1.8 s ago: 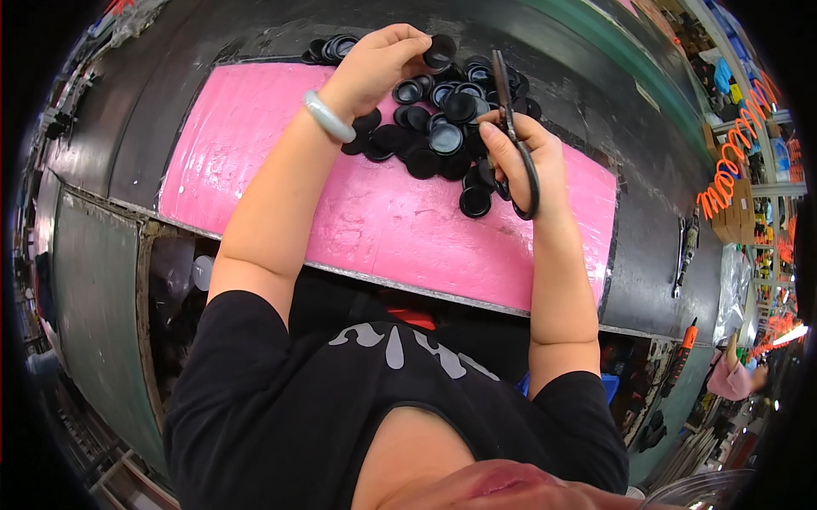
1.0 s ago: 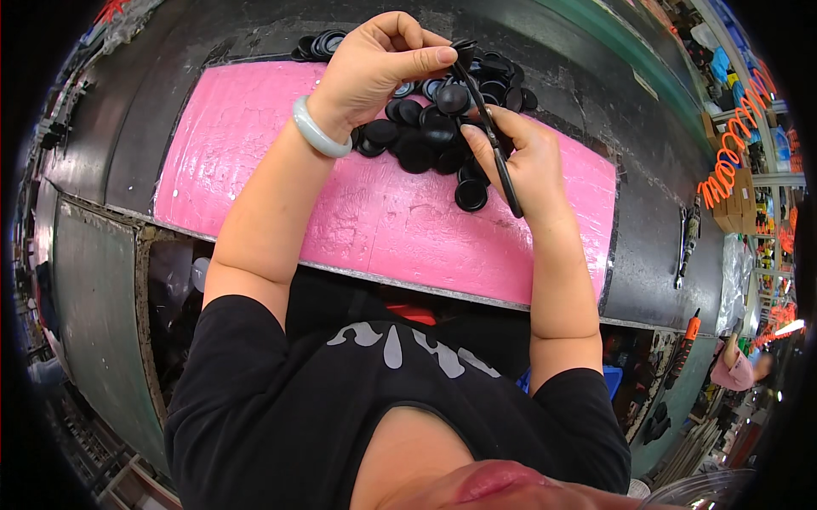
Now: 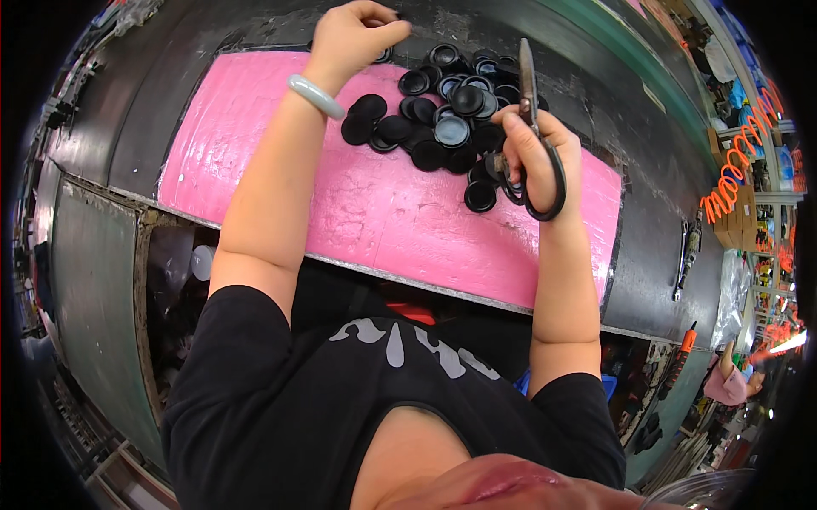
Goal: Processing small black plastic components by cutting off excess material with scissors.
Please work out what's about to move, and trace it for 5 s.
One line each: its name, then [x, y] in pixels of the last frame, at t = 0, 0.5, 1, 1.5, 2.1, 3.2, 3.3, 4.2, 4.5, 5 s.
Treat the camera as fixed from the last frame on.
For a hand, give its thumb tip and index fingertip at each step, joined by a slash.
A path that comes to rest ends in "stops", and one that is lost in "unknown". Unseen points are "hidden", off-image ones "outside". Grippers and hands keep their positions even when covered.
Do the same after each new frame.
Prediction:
black-handled scissors: [530, 125] [527, 120] [516, 122] [501, 126] [504, 129] [513, 124] [521, 122] [504, 122] stops
round black plastic cap: [394, 18] [351, 34] [351, 34] [351, 34] [351, 34] hidden hidden hidden hidden hidden
round black plastic cap: [414, 83] [418, 81] [419, 80] [480, 63] [488, 58] [409, 17] [370, 20] [360, 33] stops
round black plastic cap: hidden hidden hidden hidden hidden [427, 77] [427, 77] [428, 75] [461, 54] [482, 54]
left hand: [395, 29]/[392, 25] [419, 95]/[411, 80] [420, 91]/[406, 83] [460, 48]/[471, 61] [461, 61]/[442, 45] [408, 33]/[406, 24] [375, 33]/[368, 22] [428, 88]/[423, 76] [449, 51]/[450, 54] [465, 58]/[461, 59]
right hand: [502, 116]/[494, 121] [501, 112]/[495, 115] [487, 120]/[488, 118] [483, 128]/[497, 106] [491, 127]/[499, 107] [486, 124]/[484, 126] [491, 119]/[488, 120] [478, 128]/[482, 121] [479, 129]/[489, 111] [484, 125]/[503, 96]

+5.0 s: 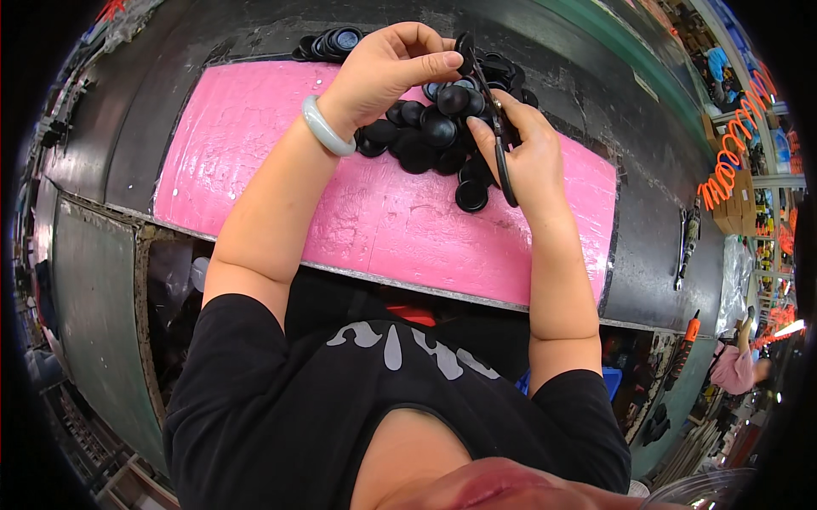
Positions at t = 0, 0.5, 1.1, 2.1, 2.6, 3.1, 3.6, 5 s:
black-handled scissors: [494, 122] [488, 127] [481, 120] [496, 127] [520, 114] [506, 118] [499, 125] [508, 119]
round black plastic cap: [465, 54] [467, 56] [444, 43] [412, 37] [330, 33] stops
round black plastic cap: [427, 56] [427, 56] [427, 56] [427, 56] [423, 53] [428, 40] [458, 58] [388, 30]
left hand: [450, 58]/[446, 59] [448, 61]/[431, 58] [428, 43]/[449, 38] [405, 44]/[405, 35] [412, 65]/[413, 52] [423, 53]/[425, 54] [453, 66]/[444, 46] [390, 45]/[386, 31]
right hand: [473, 125]/[491, 94] [470, 126]/[480, 109] [461, 131]/[461, 126] [471, 126]/[468, 128] [494, 103]/[489, 106] [479, 117]/[485, 112] [474, 132]/[491, 98] [479, 113]/[477, 116]

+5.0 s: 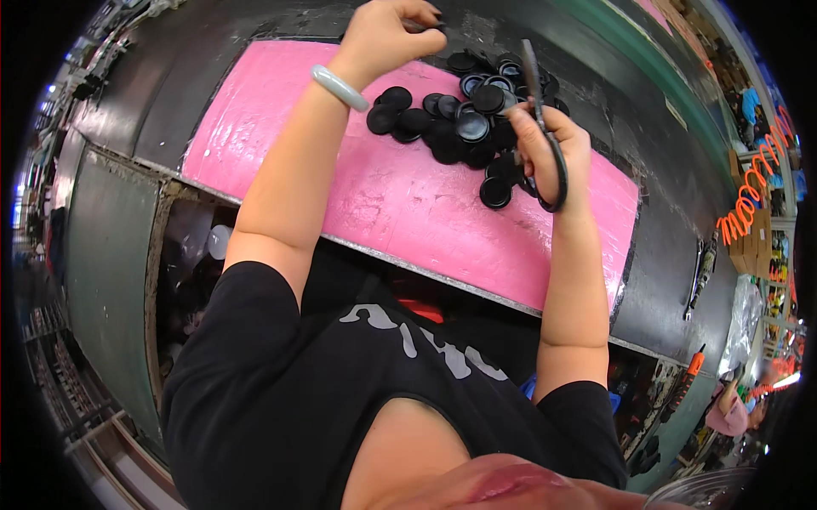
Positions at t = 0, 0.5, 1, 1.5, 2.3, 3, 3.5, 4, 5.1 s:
black-handled scissors: [537, 120] [552, 103] [514, 116] [522, 119] [552, 151] [553, 151] [527, 149] [525, 144] [542, 156]
round black plastic cap: [431, 24] [360, 67] stops
round black plastic cap: [396, 99] [396, 99] [394, 74] [491, 68] [518, 86] [518, 76] [505, 70] [498, 60] [486, 55]
left hand: [432, 39]/[430, 26] [374, 74]/[367, 65] [401, 80]/[400, 75] [488, 69]/[474, 56] [517, 99]/[493, 76] [515, 89]/[504, 69] [501, 77]/[520, 69] [494, 71]/[514, 65] [483, 67]/[486, 59]
right hand: [510, 111]/[508, 115] [528, 94]/[528, 98] [493, 116]/[501, 99] [502, 120]/[512, 93] [534, 152]/[543, 118] [536, 153]/[539, 142] [510, 161]/[502, 149] [514, 158]/[497, 149] [522, 159]/[514, 158]

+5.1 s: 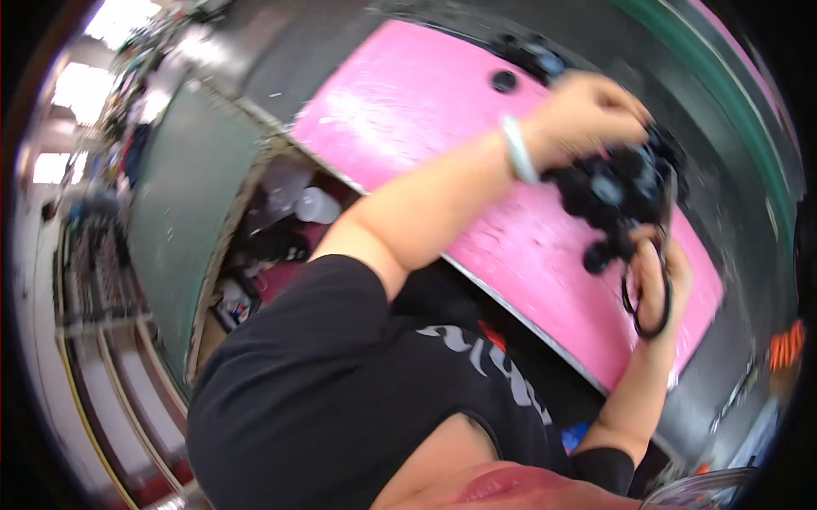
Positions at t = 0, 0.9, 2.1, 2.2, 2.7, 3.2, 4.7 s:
black-handled scissors: [661, 245] [664, 236] [649, 237] [647, 237] [642, 226] [648, 235] [649, 226]
round black plastic cap: [651, 134] [568, 92] stops
round black plastic cap: hidden [592, 158] [673, 175] [673, 175] [665, 147] [660, 178] [564, 76]
left hand: [636, 135]/[638, 125] [583, 152]/[590, 136] [640, 171]/[623, 144] [639, 171]/[625, 144] [636, 132]/[654, 144] [637, 164]/[645, 168] [644, 157]/[641, 156]
right hand: [644, 242]/[635, 236] [646, 228]/[642, 224] [630, 235]/[651, 215] [630, 236]/[646, 220] [619, 238]/[623, 226] [627, 239]/[624, 233] [626, 230]/[636, 216]

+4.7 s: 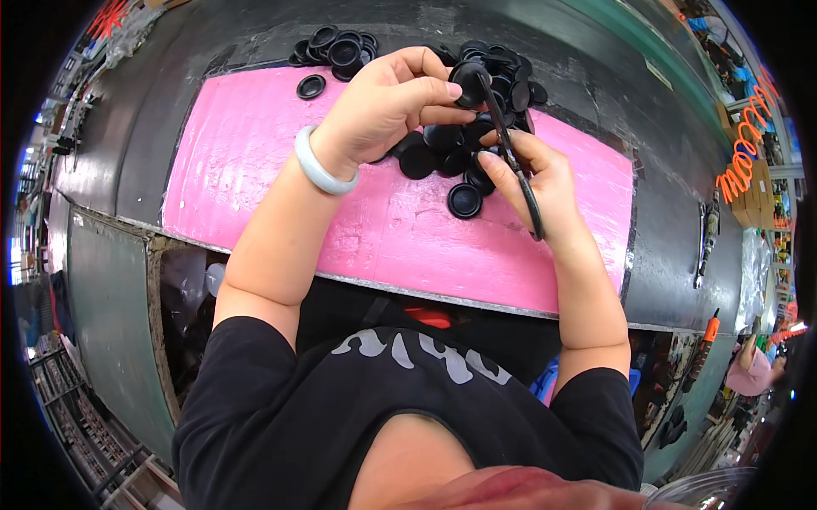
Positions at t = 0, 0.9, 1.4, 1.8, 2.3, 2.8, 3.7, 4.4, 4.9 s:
black-handled scissors: [504, 143] [510, 148] [511, 150] [507, 146] [519, 123] [578, 110] [560, 104] stops
round black plastic cap: [468, 84] [468, 78] [486, 98] [467, 87] [305, 69] [309, 90] stops
left hand: [453, 82]/[450, 83] [449, 77]/[455, 63] [466, 93]/[491, 100] [452, 104]/[461, 88] [311, 79]/[300, 69] [674, 465]/[716, 451] outside unknown
right hand: [480, 159]/[487, 141] [489, 162]/[497, 143] [481, 163]/[480, 150] [488, 160]/[491, 151] [508, 120]/[516, 108] [568, 97]/[569, 100] [545, 90]/[549, 95] stops

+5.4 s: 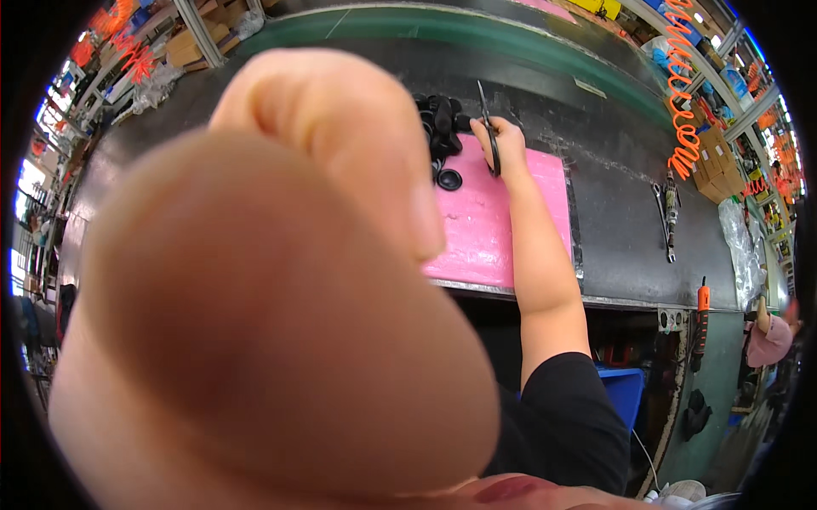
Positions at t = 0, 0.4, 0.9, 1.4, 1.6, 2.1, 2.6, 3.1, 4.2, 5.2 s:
black-handled scissors: [490, 130] [480, 126] [476, 125] [483, 127] [483, 129] [474, 129] [431, 141] [425, 143] [412, 148] [457, 123]
round black plastic cap: [320, 168] [320, 168] [320, 168] [320, 168] [320, 168] [315, 168] [392, 102] [393, 107] [361, 92] [302, 116]
left hand: [428, 429]/[474, 449] [322, 392]/[368, 408] [261, 427]/[328, 470] [128, 106]/[132, 44] [292, 163]/[299, 135] [321, 174]/[322, 153] [383, 104]/[389, 103] [389, 116]/[387, 99] [350, 93]/[369, 88] [304, 122]/[297, 118]
right hand: [472, 119]/[480, 121] [465, 121]/[473, 123] [467, 122]/[473, 125] [477, 125]/[485, 126] [467, 123]/[473, 122] [459, 125]/[467, 119] [426, 144]/[433, 132] [419, 153]/[428, 127] [402, 158]/[411, 149] [440, 122]/[440, 125]

